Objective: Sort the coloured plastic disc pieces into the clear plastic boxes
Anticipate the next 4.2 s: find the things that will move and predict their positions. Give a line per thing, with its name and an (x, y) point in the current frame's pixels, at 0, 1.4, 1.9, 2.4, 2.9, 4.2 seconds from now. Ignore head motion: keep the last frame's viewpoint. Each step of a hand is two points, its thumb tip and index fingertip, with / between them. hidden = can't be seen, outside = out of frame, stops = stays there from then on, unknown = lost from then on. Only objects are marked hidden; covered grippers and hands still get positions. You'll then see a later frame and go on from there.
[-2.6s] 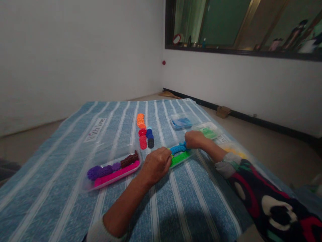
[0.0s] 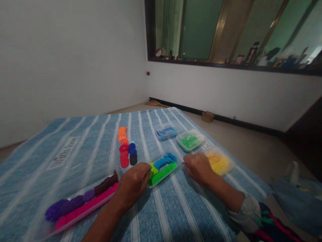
right hand: (185, 163)/(187, 165) (197, 131)/(196, 131) (188, 120)/(187, 120) (183, 124)/(182, 124) (193, 134)/(191, 134) (192, 136)/(190, 134)

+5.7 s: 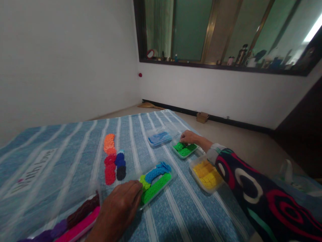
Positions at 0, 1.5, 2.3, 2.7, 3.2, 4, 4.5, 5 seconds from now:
left hand: (140, 191)/(143, 192) (148, 198)/(153, 188) (150, 205)/(155, 183) (149, 207)/(154, 186) (141, 203)/(150, 190) (145, 209)/(149, 190) (147, 211)/(150, 190) (144, 212)/(145, 193)
right hand: (181, 142)/(181, 143) (185, 140)/(185, 140) (177, 146)/(175, 148) (163, 190)/(165, 184) (158, 198)/(162, 184) (168, 198)/(164, 182) (168, 201)/(165, 183) (166, 199)/(164, 182)

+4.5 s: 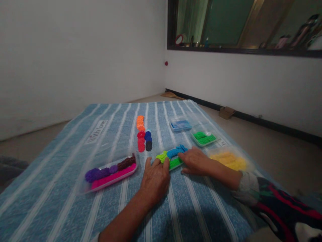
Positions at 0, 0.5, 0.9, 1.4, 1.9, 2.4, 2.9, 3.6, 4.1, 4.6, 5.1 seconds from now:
long row of bright green discs: (175, 163) (175, 163) (175, 163) (176, 162) (174, 165) (175, 165) (175, 166) (177, 168) (177, 168) (179, 167) (181, 166)
left hand: (166, 174)/(169, 161) (164, 174)/(165, 162) (163, 174)/(163, 160) (168, 178)/(168, 163) (170, 173)/(170, 165) (167, 178)/(171, 173) unknown

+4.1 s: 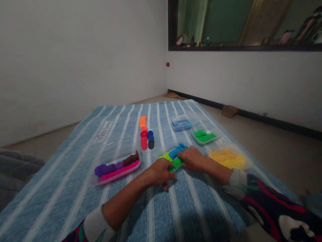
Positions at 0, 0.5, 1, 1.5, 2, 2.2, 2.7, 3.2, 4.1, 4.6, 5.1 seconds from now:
long row of bright green discs: (176, 163) (178, 162) (180, 160) (179, 161) (178, 160) (178, 162) (178, 162) (179, 160) (207, 126) stops
left hand: (176, 178)/(174, 178) (182, 175)/(177, 175) (181, 168)/(179, 169) (180, 168)/(179, 166) (181, 168)/(178, 166) (178, 168)/(178, 166) (178, 169)/(179, 167) (180, 168)/(181, 166) (206, 133)/(206, 131) unknown
right hand: (182, 164)/(180, 159) (183, 163)/(181, 159) (184, 168)/(181, 160) (182, 170)/(179, 161) (179, 164)/(182, 164) (183, 159)/(182, 162) (182, 164)/(179, 161) (183, 163)/(178, 158) (207, 130)/(204, 126) (211, 126)/(206, 125) (211, 127)/(208, 126)

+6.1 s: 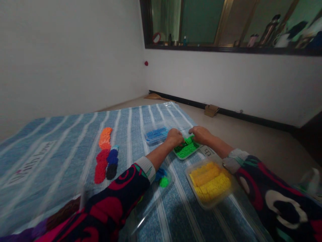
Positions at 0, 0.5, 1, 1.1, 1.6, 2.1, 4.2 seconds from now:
long row of bright green discs: (187, 141) (186, 141) (182, 139) (182, 139) (188, 139) (192, 139) (182, 148)
left hand: (185, 143)/(184, 140) (184, 141)/(184, 137) (179, 139)/(181, 135) (178, 139)/(181, 135) (186, 141)/(188, 139) (187, 140)/(190, 136) (123, 217)/(128, 218)
right hand: (195, 138)/(189, 135) (188, 144)/(185, 138) (185, 143)/(183, 137) (184, 143)/(182, 136) (189, 142)/(184, 138) (194, 138)/(194, 138) (160, 185)/(162, 186)

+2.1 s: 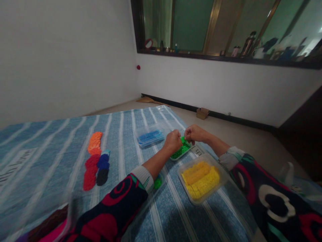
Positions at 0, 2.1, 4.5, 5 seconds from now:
long row of bright green discs: (184, 141) (175, 150) stops
small bunch of bright green discs: (157, 183) (157, 190) (160, 184) (171, 148)
left hand: (180, 142)/(182, 138) (115, 222)/(121, 223) (152, 192)/(157, 189) (151, 194)/(156, 193)
right hand: (186, 140)/(186, 140) (153, 187)/(155, 189) (157, 178)/(158, 177) (170, 153)/(170, 151)

